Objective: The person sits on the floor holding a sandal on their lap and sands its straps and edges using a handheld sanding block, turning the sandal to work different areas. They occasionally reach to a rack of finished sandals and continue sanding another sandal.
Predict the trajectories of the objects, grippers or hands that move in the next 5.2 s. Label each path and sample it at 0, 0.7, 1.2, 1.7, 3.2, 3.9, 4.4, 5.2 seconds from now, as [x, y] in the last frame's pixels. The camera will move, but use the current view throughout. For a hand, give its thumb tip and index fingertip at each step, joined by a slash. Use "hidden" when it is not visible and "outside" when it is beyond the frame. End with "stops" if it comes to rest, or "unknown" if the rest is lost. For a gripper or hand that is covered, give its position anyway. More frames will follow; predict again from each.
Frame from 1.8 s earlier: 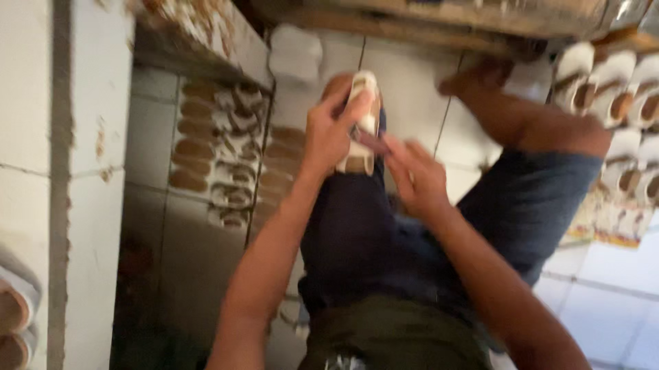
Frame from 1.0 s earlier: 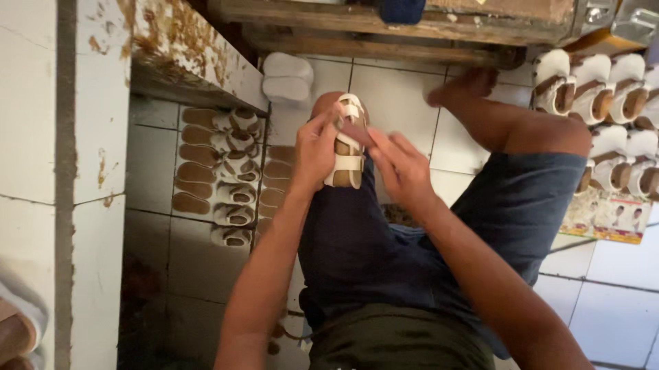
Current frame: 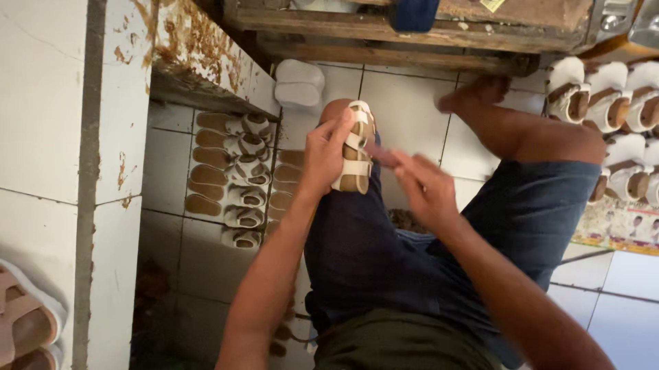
reddish tubular sanding tool: [382, 155] [409, 135] [400, 149] [366, 149] [401, 152] [409, 146] [384, 153] [435, 115]
white strappy sandal with brown insole: [355, 147] [356, 165] [357, 167] [359, 171] [370, 146] [368, 149] [371, 158] [423, 179]
left hand: [347, 119]/[360, 130] [376, 182]/[376, 130] [376, 174]/[380, 144] [376, 176]/[384, 144] [379, 168]/[386, 118] [385, 168]/[386, 117] [381, 178]/[387, 134] [465, 230]/[477, 179]
right hand: [393, 166]/[392, 143] [422, 161]/[419, 137] [411, 163]/[408, 141] [395, 168]/[392, 146] [412, 160]/[411, 137] [417, 158]/[415, 136] [408, 169]/[406, 146] [446, 167]/[427, 146]

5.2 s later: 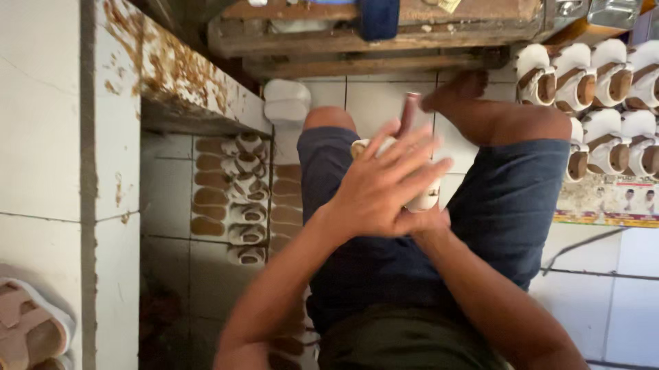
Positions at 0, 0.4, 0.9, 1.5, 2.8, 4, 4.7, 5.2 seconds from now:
reddish tubular sanding tool: [410, 113] [384, 127] [384, 181] [392, 173] [363, 169] [372, 149] [377, 140] [373, 136]
white strappy sandal with brown insole: [402, 173] [348, 152] [352, 156] [348, 153] [337, 143] [340, 153] stops
left hand: [441, 214]/[442, 162] [341, 130]/[356, 129] [342, 129]/[355, 130] [340, 128]/[354, 127] [334, 125]/[321, 109] [341, 138]/[330, 116] stops
right hand: [426, 161]/[407, 143] [402, 152]/[399, 127] [402, 183]/[399, 164] [402, 179]/[399, 161] [381, 176]/[373, 157] [384, 157]/[376, 138] [391, 148]/[385, 128] [390, 147]/[385, 128]

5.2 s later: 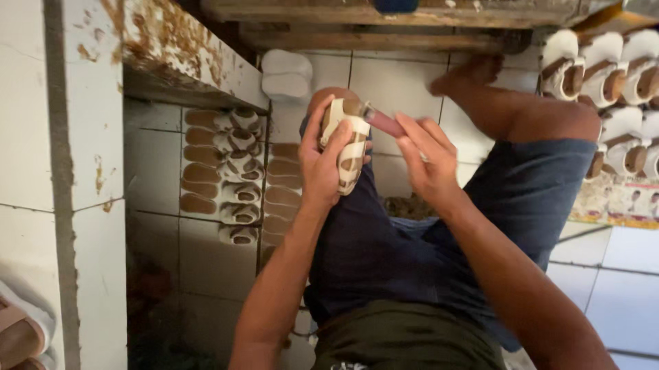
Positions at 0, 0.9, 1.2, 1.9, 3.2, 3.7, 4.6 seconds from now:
reddish tubular sanding tool: [384, 122] [473, 159] [410, 203] hidden outside outside [397, 145]
white strappy sandal with brown insole: [347, 142] [385, 156] [355, 150] [242, 191] hidden hidden hidden
white strappy sandal with brown insole: hidden hidden hidden hidden outside outside [339, 145]
left hand: [346, 125]/[335, 97] [307, 141]/[350, 112] [360, 166]/[314, 128] [225, 172]/[231, 172] [179, 52]/[190, 72] [222, 83]/[232, 99] [321, 119]/[336, 103]
right hand: [401, 135]/[398, 114] [411, 191]/[425, 162] [406, 178]/[411, 153] [620, 192]/[625, 185] outside outside [416, 164]/[406, 139]

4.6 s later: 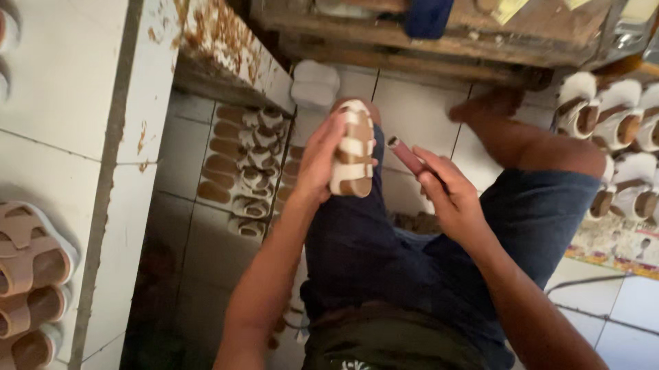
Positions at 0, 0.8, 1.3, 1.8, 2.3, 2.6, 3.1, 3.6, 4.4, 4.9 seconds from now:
reddish tubular sanding tool: [407, 156] [390, 163] [376, 160] [369, 140] [383, 163] [381, 161] [403, 157] [376, 153] [387, 168] [403, 142]
white strappy sandal with brown insole: [353, 149] [358, 148] [362, 148] [363, 152] [359, 152] [360, 151] [350, 151] [356, 167] [357, 163] [359, 143]
left hand: [340, 122]/[356, 111] [361, 119]/[369, 113] [366, 121]/[371, 115] [362, 122]/[367, 115] [359, 126]/[364, 122] [357, 123]/[363, 117] [350, 135]/[355, 116] [374, 177]/[380, 138] [380, 177]/[383, 127] [374, 172]/[380, 124]
right hand: [422, 176]/[416, 151] [402, 169]/[394, 149] [399, 177]/[392, 157] [393, 165]/[392, 144] [394, 170]/[390, 149] [394, 168]/[389, 148] [413, 175]/[408, 153] [397, 166]/[393, 143] [398, 176]/[392, 157] [407, 155]/[405, 133]

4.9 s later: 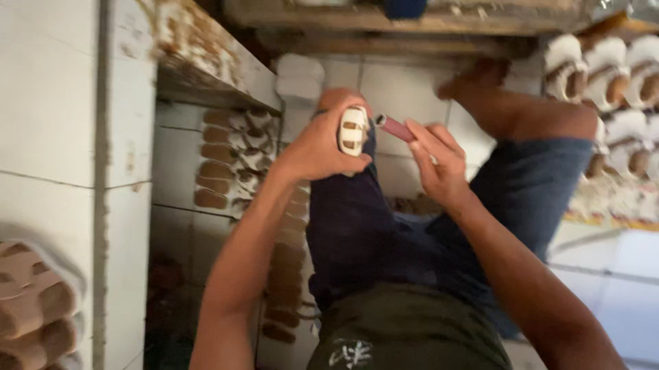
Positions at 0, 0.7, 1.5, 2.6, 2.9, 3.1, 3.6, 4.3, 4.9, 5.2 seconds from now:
reddish tubular sanding tool: [395, 128] [393, 140] [369, 140] [400, 163] [396, 172] [381, 184] [348, 156] [346, 161] [371, 134] [388, 131]
white strappy sandal with brown insole: [352, 135] [357, 133] [367, 157] [355, 138] [357, 136] [362, 134] [344, 126] [348, 129] [351, 137] [350, 138]
left hand: [371, 162]/[371, 113] [376, 160]/[372, 102] [375, 171]/[379, 129] [348, 107]/[362, 110] [352, 107]/[363, 104] [351, 105]/[363, 104] [337, 103]/[324, 90] [340, 109]/[329, 94] [343, 111]/[341, 95] [340, 112]/[339, 97]
right hand: [402, 141]/[397, 119] [401, 149]/[396, 128] [404, 156]/[401, 134] [410, 169]/[407, 147] [408, 174]/[407, 154] [407, 176]/[405, 158] [382, 170]/[378, 149] [385, 169]/[377, 152] [390, 145]/[384, 134] [394, 145]/[386, 133]

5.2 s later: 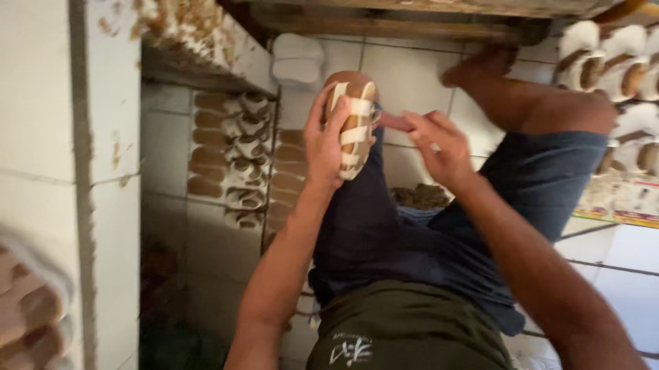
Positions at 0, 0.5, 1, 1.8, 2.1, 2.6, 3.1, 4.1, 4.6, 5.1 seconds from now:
reddish tubular sanding tool: [393, 121] [362, 110] [395, 113] [403, 116] [468, 107] [464, 125] [557, 110] outside [628, 145] [402, 130]
white strappy sandal with brown insole: [352, 127] [357, 131] [354, 131] [359, 130] [403, 151] [279, 154] hidden hidden hidden hidden
white strappy sandal with brown insole: hidden hidden hidden hidden hidden hidden hidden outside [437, 65] [355, 115]
left hand: [343, 100]/[341, 84] [350, 105]/[342, 83] [347, 103]/[341, 83] [359, 107]/[351, 86] [354, 113]/[367, 98] [272, 160]/[265, 150] [242, 167]/[236, 175] [227, 49]/[188, 35] [428, 72]/[432, 37] [346, 100]/[349, 85]
right hand: [399, 136]/[392, 123] [400, 130]/[396, 107] [407, 121]/[402, 101] [416, 133]/[413, 113] [434, 148]/[427, 136] [461, 141]/[468, 114] unknown

